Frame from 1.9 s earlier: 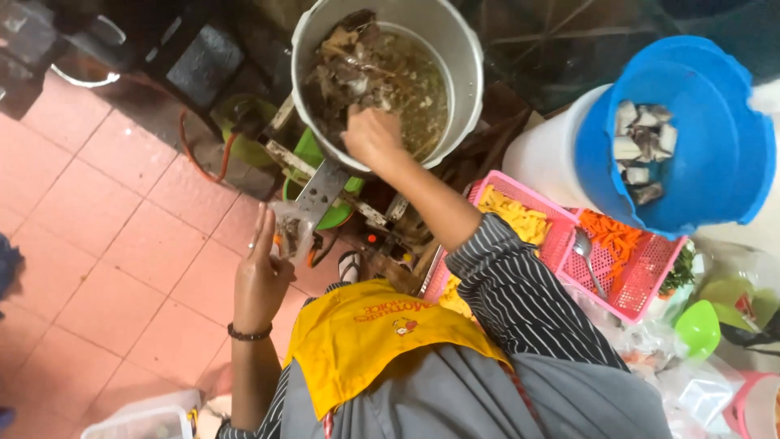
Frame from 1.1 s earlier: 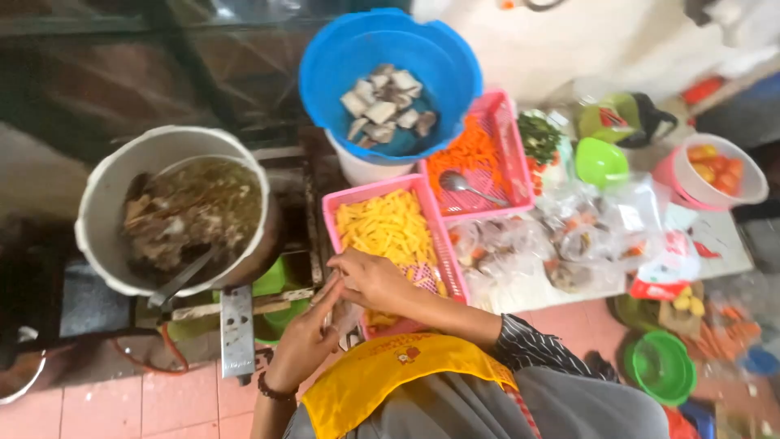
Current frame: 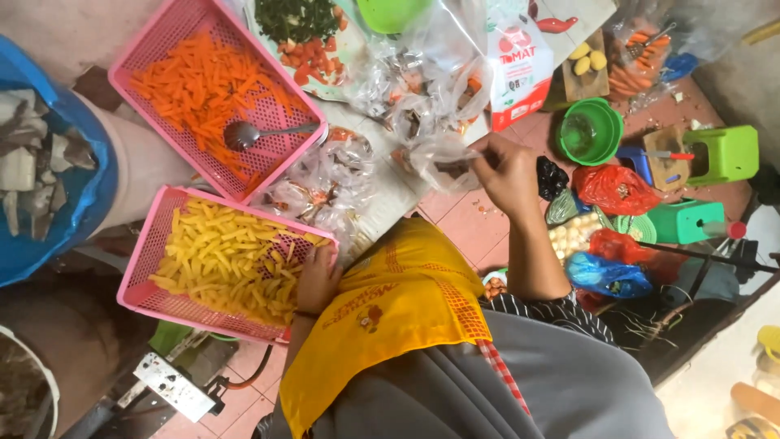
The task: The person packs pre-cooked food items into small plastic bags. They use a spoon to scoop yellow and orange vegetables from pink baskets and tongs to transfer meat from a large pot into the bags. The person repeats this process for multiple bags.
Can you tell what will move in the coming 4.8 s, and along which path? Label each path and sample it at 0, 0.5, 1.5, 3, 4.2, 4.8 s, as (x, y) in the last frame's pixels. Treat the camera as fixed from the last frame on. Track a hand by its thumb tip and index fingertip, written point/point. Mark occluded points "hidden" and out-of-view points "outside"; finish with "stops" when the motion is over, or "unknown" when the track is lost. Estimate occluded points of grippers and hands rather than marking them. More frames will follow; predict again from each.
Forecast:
small clear plastic food bag: (441, 162) (525, 98) (391, 94) (382, 49) stops
left hand: (342, 268)/(336, 252) (298, 299)/(298, 290) (302, 312)/(293, 296) (268, 248)/(239, 237) (285, 262)/(266, 258) (237, 268)/(256, 266)
right hand: (474, 160)/(469, 157) (562, 98)/(561, 97) (412, 81)/(411, 85) (276, 210)/(285, 191) (304, 190)/(296, 185) (321, 259)/(277, 233)

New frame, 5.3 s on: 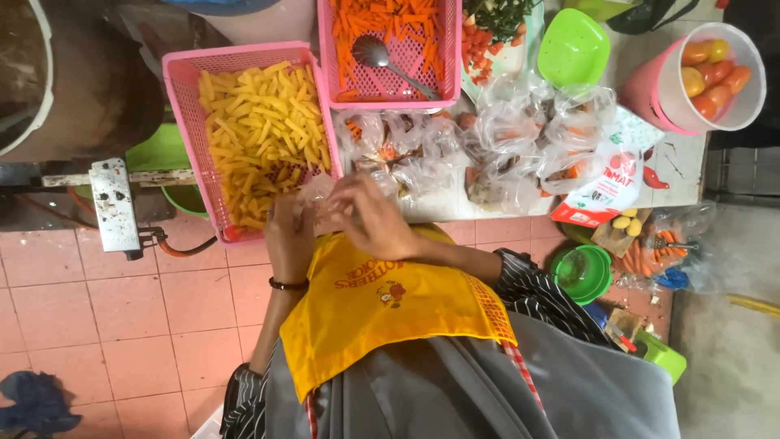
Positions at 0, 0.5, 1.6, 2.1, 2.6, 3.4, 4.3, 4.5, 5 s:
small clear plastic food bag: (319, 201) (304, 195) (324, 165) (251, 202) (189, 244) (198, 206) (283, 178) (277, 179) (210, 211)
metal serving spoon: (388, 63) (388, 63) (388, 63) (383, 57) (403, 34) (291, 199) (292, 188) (254, 184) (275, 188)
left hand: (312, 206)/(304, 204) (330, 204)/(329, 209) (314, 195)/(329, 191) (230, 221)/(226, 209) (186, 262)/(160, 236) (208, 220)/(174, 203) (273, 201)/(261, 159) (271, 201)/(249, 160) (208, 233)/(168, 204)
right hand: (331, 215)/(329, 198) (330, 208)/(331, 210) (329, 184)/(323, 183) (406, 73)/(397, 64) (448, 47)/(449, 44) (331, 197)/(331, 191) (362, 189)/(352, 182) (352, 194)/(322, 183) (324, 186)/(323, 184)

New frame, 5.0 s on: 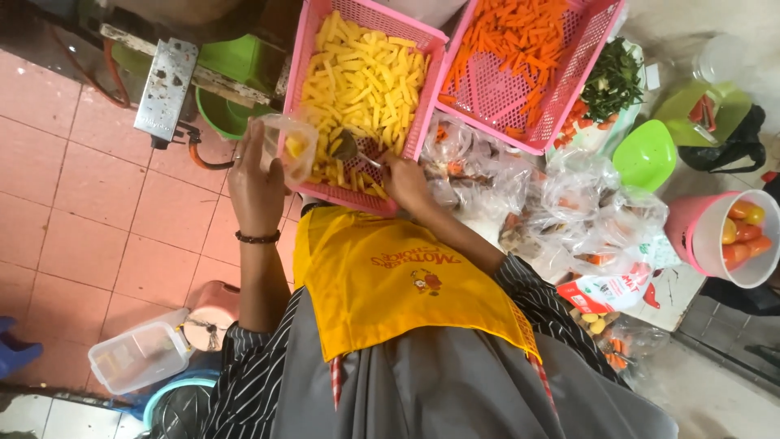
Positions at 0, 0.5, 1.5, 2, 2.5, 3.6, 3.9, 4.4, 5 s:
small clear plastic food bag: (290, 146) (303, 148) (374, 130) (376, 129) (378, 126) (338, 141) (339, 143) (362, 138) (386, 137)
metal serving spoon: (358, 152) (382, 150) (503, 53) (522, 68) (517, 77) (621, 89) (601, 131) (574, 128) (588, 129)
left hand: (275, 166)/(258, 120) (284, 170)/(278, 119) (359, 151)/(365, 100) (355, 145)/(363, 100) (364, 147)/(368, 96) (320, 157)/(324, 112) (321, 165)/(328, 119) (344, 158)/(353, 110) (367, 155)/(378, 108)
right hand: (384, 170)/(382, 167) (417, 177)/(411, 169) (510, 54)/(506, 57) (525, 104)/(523, 101) (528, 116)/(524, 109) (617, 142)/(616, 128) (610, 157)/(605, 152) (580, 158)/(578, 153) (598, 174)/(597, 164)

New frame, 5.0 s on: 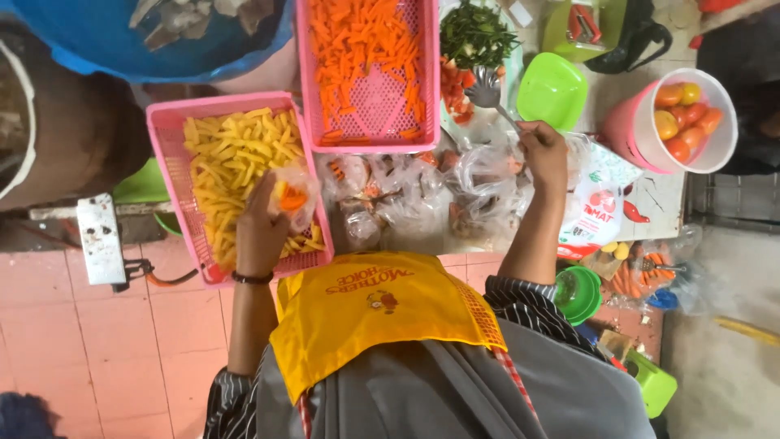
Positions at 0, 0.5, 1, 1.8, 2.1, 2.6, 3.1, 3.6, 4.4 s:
small clear plastic food bag: (294, 196) (286, 196) (210, 242) (271, 202) (273, 203) (263, 207) (273, 190) (184, 233) (20, 333)
metal serving spoon: (492, 99) (359, 116) (424, 99) (400, 98) (391, 94) (379, 87) (315, 152) (380, 105) (298, 124)
metal tongs: outside outside outside outside outside outside outside outside (42, 154)
left hand: (284, 219)/(274, 176) (275, 225)/(271, 176) (201, 271)/(178, 217) (254, 222)/(248, 177) (255, 222)/(248, 175) (246, 227)/(237, 182) (259, 211)/(251, 165) (182, 265)/(147, 214) (35, 359)/outside
right hand: (525, 134)/(520, 124) (418, 164)/(405, 151) (454, 124)/(456, 123) (435, 121)/(432, 114) (421, 105)/(420, 103) (415, 110)/(410, 104) (383, 172)/(372, 162) (391, 137)/(394, 115) (78, 167)/(59, 145)

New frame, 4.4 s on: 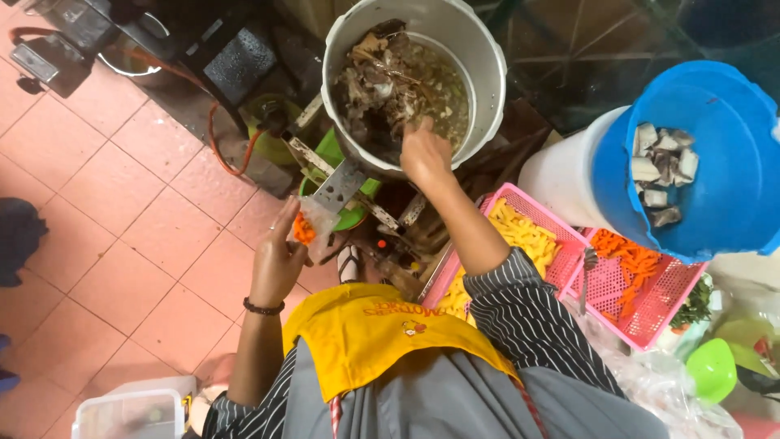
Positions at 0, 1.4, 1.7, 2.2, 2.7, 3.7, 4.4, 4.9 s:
small clear plastic food bag: (312, 228) (324, 219) (337, 221) (334, 225) (332, 225) (329, 223) (326, 212) (324, 211)
metal tongs: (397, 129) (377, 229) (404, 203) (468, 164) (496, 138) (456, 154) (441, 189) (417, 181)
left hand: (297, 252)/(297, 200) (316, 246)/(308, 195) (321, 251)/(322, 200) (319, 247)/(323, 200) (321, 246)/(325, 198) (313, 245)/(319, 194) (304, 242)/(308, 188) (305, 243)/(300, 189)
right hand: (406, 153)/(409, 133) (440, 227)/(429, 213) (462, 228)/(452, 204) (485, 158)/(482, 161) (539, 146)/(532, 143) (493, 158)/(485, 152) (482, 206)/(479, 190) (457, 216)/(457, 193)

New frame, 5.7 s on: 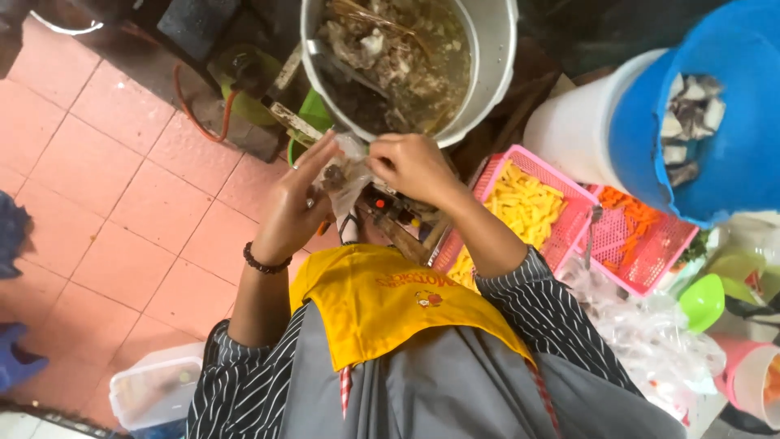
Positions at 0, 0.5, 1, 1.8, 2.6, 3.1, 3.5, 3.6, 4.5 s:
small clear plastic food bag: (341, 174) (449, 195) (475, 292) (703, 437) (655, 357) hidden hidden hidden hidden
red chili pepper: hidden hidden (622, 375) (622, 375) (622, 375) (622, 375) (614, 372) (608, 372) (652, 430)
left hand: (317, 198)/(336, 141) (451, 203)/(494, 176) (505, 300)/(527, 310) (558, 396)/(576, 383) (547, 411)/(552, 382) outside outside outside (587, 404)/(593, 376)
right hand: (373, 164)/(375, 164) (501, 207)/(502, 217) (525, 303)/(528, 302) outside outside/(659, 435) outside (670, 434)/(683, 426) (668, 436)/(681, 422) (617, 425)/(635, 416)

